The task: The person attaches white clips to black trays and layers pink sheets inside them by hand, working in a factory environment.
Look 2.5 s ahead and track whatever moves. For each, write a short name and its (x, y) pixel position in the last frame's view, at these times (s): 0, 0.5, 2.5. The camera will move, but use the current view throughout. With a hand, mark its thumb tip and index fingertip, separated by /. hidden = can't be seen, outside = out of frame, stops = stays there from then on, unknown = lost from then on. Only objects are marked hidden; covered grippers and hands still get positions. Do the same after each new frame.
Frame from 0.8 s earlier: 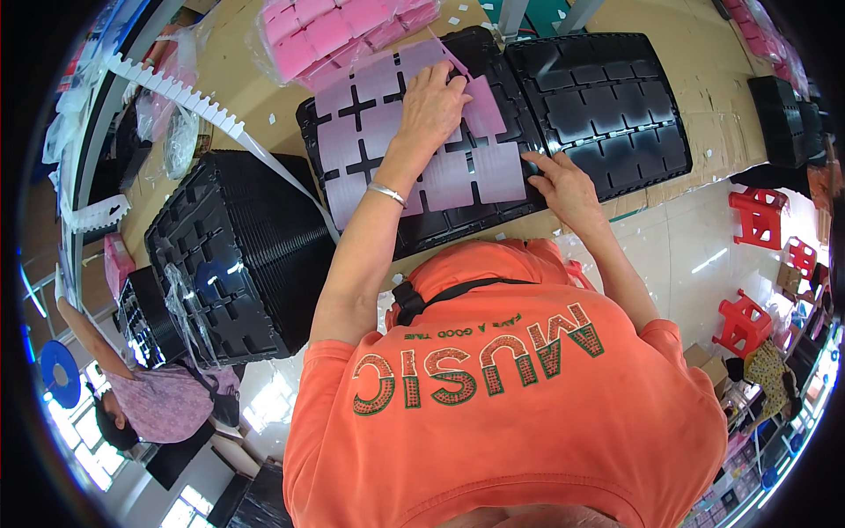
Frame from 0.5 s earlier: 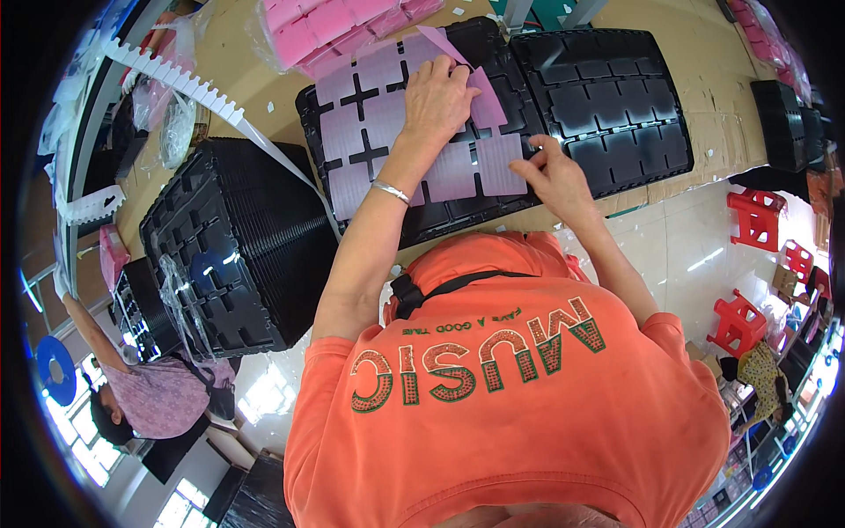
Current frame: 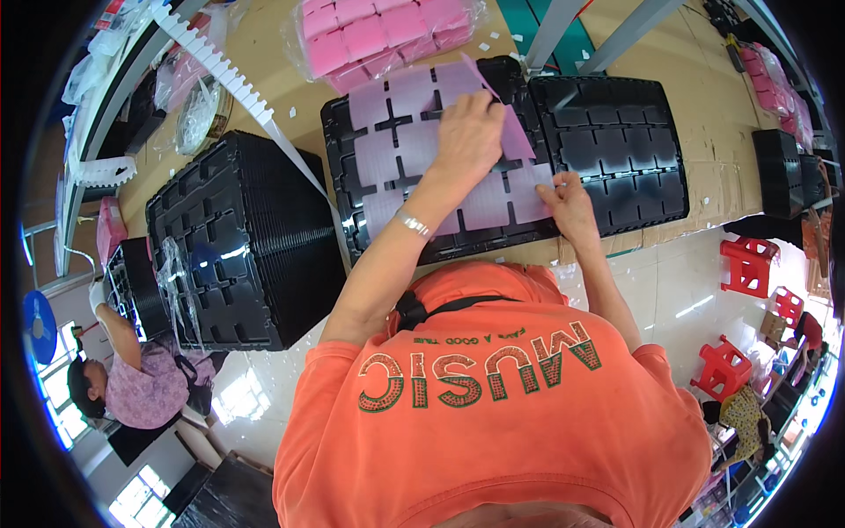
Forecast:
left hand: (487, 128)/(490, 117) (399, 133)/(392, 119) (381, 229)/(376, 244)
right hand: (541, 186)/(557, 182) (523, 146)/(552, 110) (537, 144)/(547, 142)

